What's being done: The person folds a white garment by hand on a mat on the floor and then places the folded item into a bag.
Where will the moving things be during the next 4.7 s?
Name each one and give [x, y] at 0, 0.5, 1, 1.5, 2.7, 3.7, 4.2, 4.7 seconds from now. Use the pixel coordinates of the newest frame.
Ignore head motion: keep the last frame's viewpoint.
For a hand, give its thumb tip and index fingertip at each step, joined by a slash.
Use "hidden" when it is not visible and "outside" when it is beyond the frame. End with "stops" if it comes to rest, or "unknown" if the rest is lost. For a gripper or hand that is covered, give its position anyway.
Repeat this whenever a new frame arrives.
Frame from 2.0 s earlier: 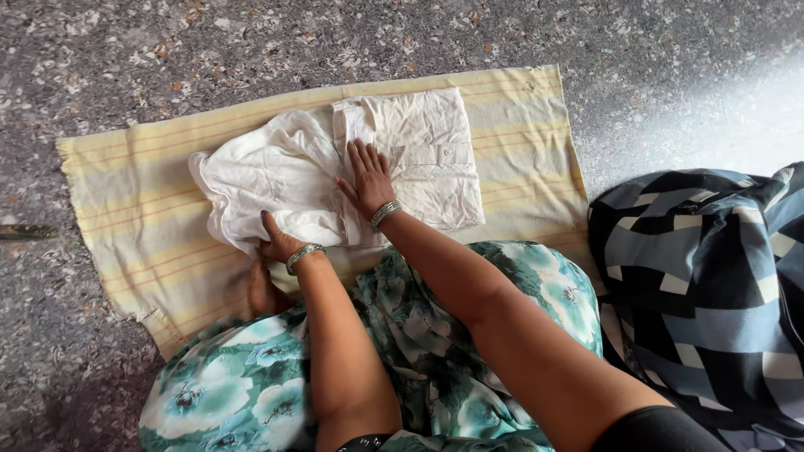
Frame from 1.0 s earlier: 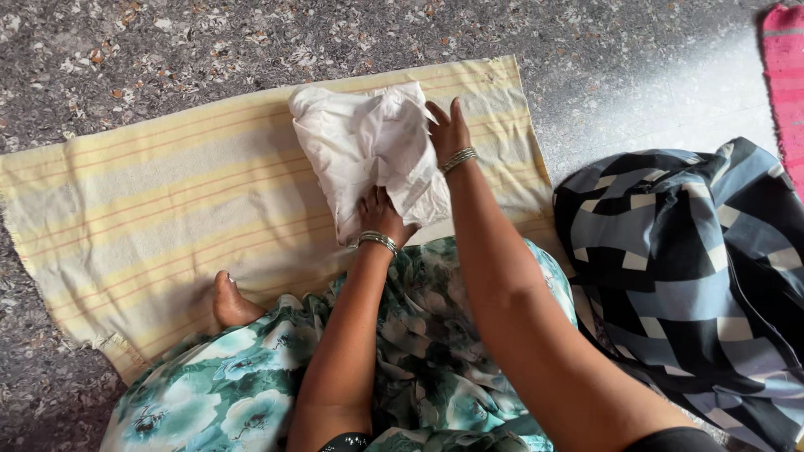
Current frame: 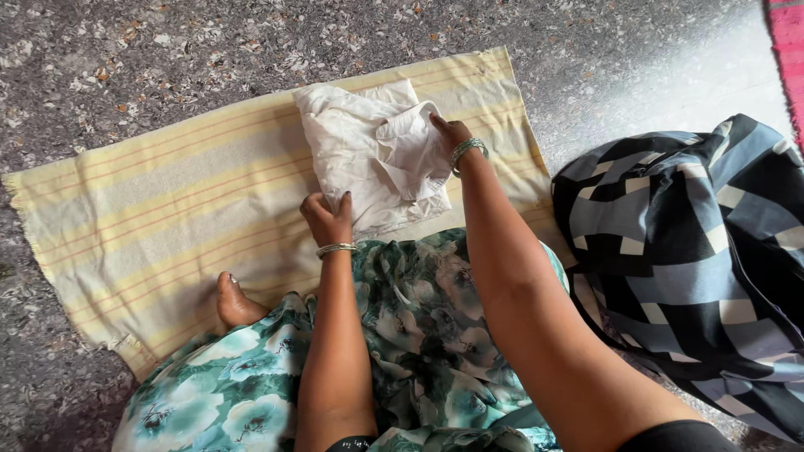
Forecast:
white shirt: [374, 156] [371, 154] [364, 154] [345, 156] [323, 177] [316, 175] [307, 174] [306, 173]
left hand: [351, 198]/[328, 194] [341, 211]/[329, 208] [344, 196]/[327, 193] [327, 215]/[305, 194] [272, 185]/[250, 158] [310, 179]/[289, 154] [365, 221]/[347, 201] [359, 212]/[354, 209]
right hand: [431, 117]/[435, 140] [432, 158]/[449, 142] [412, 157]/[430, 161] [400, 138]/[403, 118] [364, 126]/[369, 118] [344, 128]/[337, 111] [378, 159]/[390, 148] [402, 179]/[384, 164]

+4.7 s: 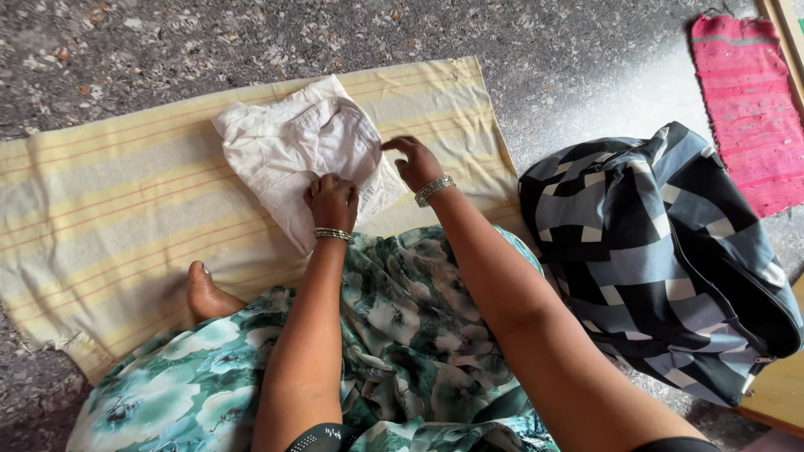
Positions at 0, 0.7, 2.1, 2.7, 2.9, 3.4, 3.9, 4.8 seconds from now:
white shirt: [309, 153] [324, 144] [329, 140] [329, 146] [327, 148] [319, 144] [326, 153] [315, 170]
left hand: [357, 193]/[353, 190] [338, 165]/[330, 162] [354, 144]/[335, 123] [354, 148]/[317, 121] [361, 166]/[334, 133] [356, 188]/[332, 152] [324, 209]/[289, 183] [302, 197]/[275, 198]
right hand: [399, 161]/[383, 146] [367, 152]/[370, 138] [378, 122]/[370, 94] [373, 140]/[367, 108] [368, 156]/[367, 118] [361, 165]/[359, 159] [386, 160]/[387, 158] [371, 153]/[379, 160]

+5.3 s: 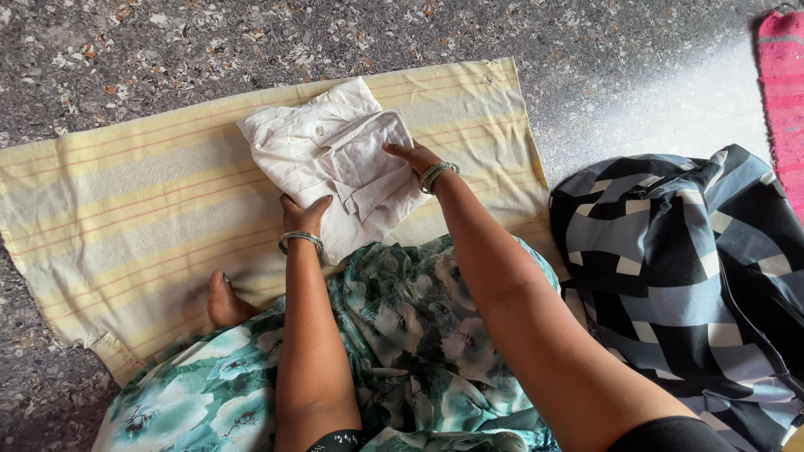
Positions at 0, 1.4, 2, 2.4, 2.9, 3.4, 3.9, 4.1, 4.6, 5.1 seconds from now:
white shirt: [337, 166] [589, 280] outside outside [725, 263] [650, 305] [672, 285] [657, 280] [628, 274] [638, 274]
left hand: [330, 197]/[293, 191] [572, 349]/[571, 303] outside outside [667, 286]/[664, 277] [638, 301]/[642, 296] [645, 290]/[645, 282] [611, 290]/[602, 279] [617, 294]/[611, 281] [623, 310]/[612, 285]
right hand: [389, 147]/[390, 144] [600, 365]/[621, 308] outside outside [762, 327]/[771, 291] [684, 336]/[678, 310] [718, 334]/[731, 309] [682, 321]/[680, 303] [648, 266]/[643, 264] [640, 293]/[640, 295]

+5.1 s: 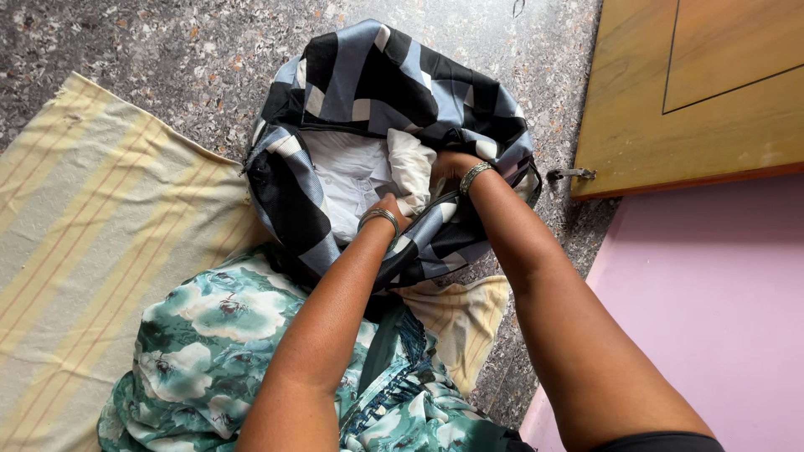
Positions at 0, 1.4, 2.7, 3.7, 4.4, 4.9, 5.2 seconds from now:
white shirt: [410, 171] [429, 187] [433, 190] [426, 201] [430, 193] [455, 171] [455, 171]
black and blue checked duffel bag: [389, 156] [389, 156] [401, 161] [407, 172] [412, 163] [421, 153] [429, 148]
left hand: [410, 224]/[392, 203] [420, 222]/[407, 216] [473, 287]/[471, 287] [457, 282]/[460, 271] [453, 286]/[441, 267] [461, 265]/[454, 272] [473, 272]/[469, 276]
right hand: [429, 182]/[436, 178] [442, 150]/[446, 143] [461, 165]/[456, 150] [419, 157]/[443, 144] [450, 176]/[451, 167] [555, 98]/[544, 72] [514, 115]/[524, 82]

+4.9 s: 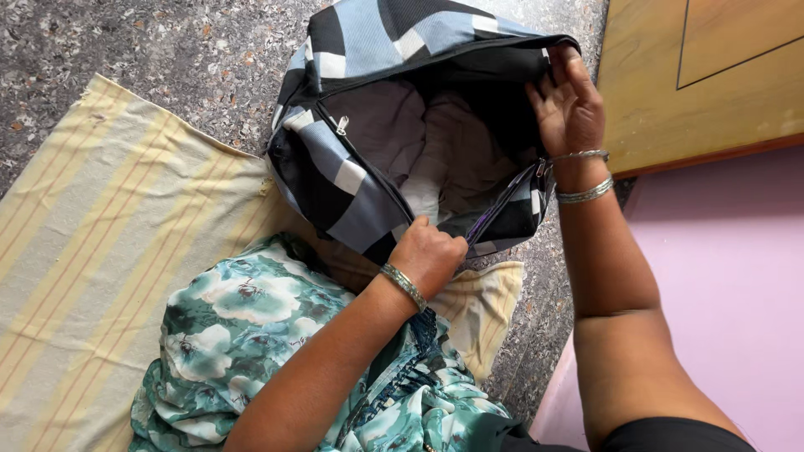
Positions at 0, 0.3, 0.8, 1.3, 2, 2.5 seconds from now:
black and blue checked duffel bag: [412, 136] [419, 131] [411, 126] [413, 112] [424, 190] [424, 190]
left hand: [457, 253]/[450, 260] [469, 259]/[465, 264] [464, 212]/[432, 217] [406, 206]/[392, 191] [403, 257]/[400, 223] [272, 449]/[265, 449]
right hand: [553, 75]/[543, 49] [510, 94]/[522, 60] [483, 123]/[510, 76] [458, 174]/[452, 149] [391, 216]/[384, 188] outside

